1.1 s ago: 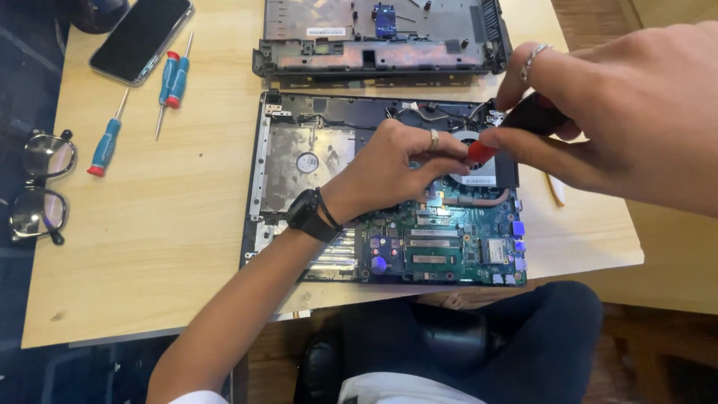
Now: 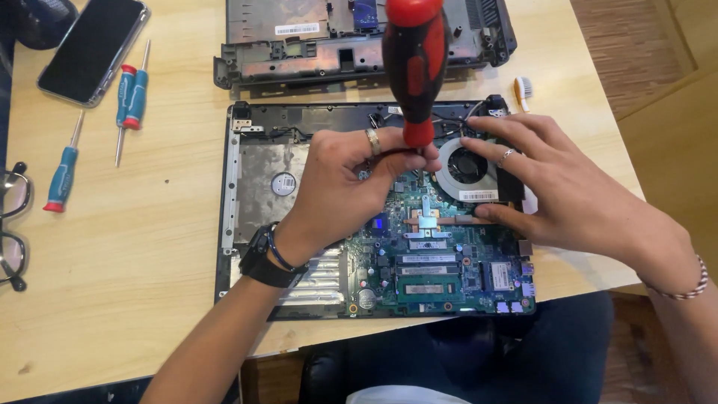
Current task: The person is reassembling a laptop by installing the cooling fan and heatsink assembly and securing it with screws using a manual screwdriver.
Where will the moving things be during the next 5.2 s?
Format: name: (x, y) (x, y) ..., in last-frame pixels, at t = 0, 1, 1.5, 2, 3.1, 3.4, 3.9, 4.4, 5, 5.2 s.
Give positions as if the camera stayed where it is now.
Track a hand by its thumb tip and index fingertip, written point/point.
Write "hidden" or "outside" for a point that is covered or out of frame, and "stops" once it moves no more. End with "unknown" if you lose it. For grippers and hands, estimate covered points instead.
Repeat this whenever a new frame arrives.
red and black screwdriver: (416, 79) (372, 58) (374, 62) (371, 62) (385, 65) (303, 37) hidden hidden outside outside
left hand: (420, 156)/(436, 144) (402, 119)/(410, 106) (402, 120)/(408, 108) (398, 120)/(405, 108) (400, 116)/(408, 106) (331, 83)/(338, 65) outside/(52, 73) outside outside (6, 19)/(32, 4)
right hand: (482, 218)/(462, 139) (474, 217)/(462, 155) (470, 220)/(462, 148) (472, 216)/(455, 135) (453, 166)/(454, 137) (462, 141)/(463, 107) (310, 157)/(281, 147) unknown

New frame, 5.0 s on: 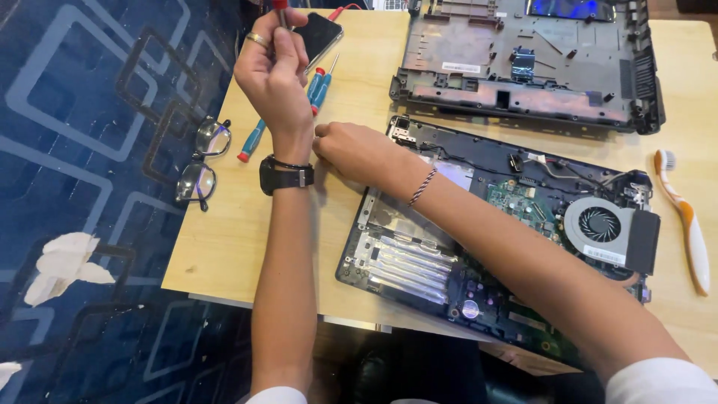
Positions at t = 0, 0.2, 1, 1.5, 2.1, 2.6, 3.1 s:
red and black screwdriver: (280, 7) outside (434, 7) (460, 18) (461, 16) (626, 56) (650, 89)
left hand: (281, 28)/(305, 19) (313, 29)/(332, 22) (449, 79)/(470, 65) (466, 93)/(488, 81) (467, 92)/(489, 81) (528, 138)/(550, 111) (515, 109)/(537, 88)
right hand: (324, 159)/(333, 163) (337, 154)/(342, 157) (466, 152)/(465, 157) (474, 156)/(475, 165) (484, 156)/(478, 160) (594, 68)/(590, 57) (636, 89)/(614, 81)

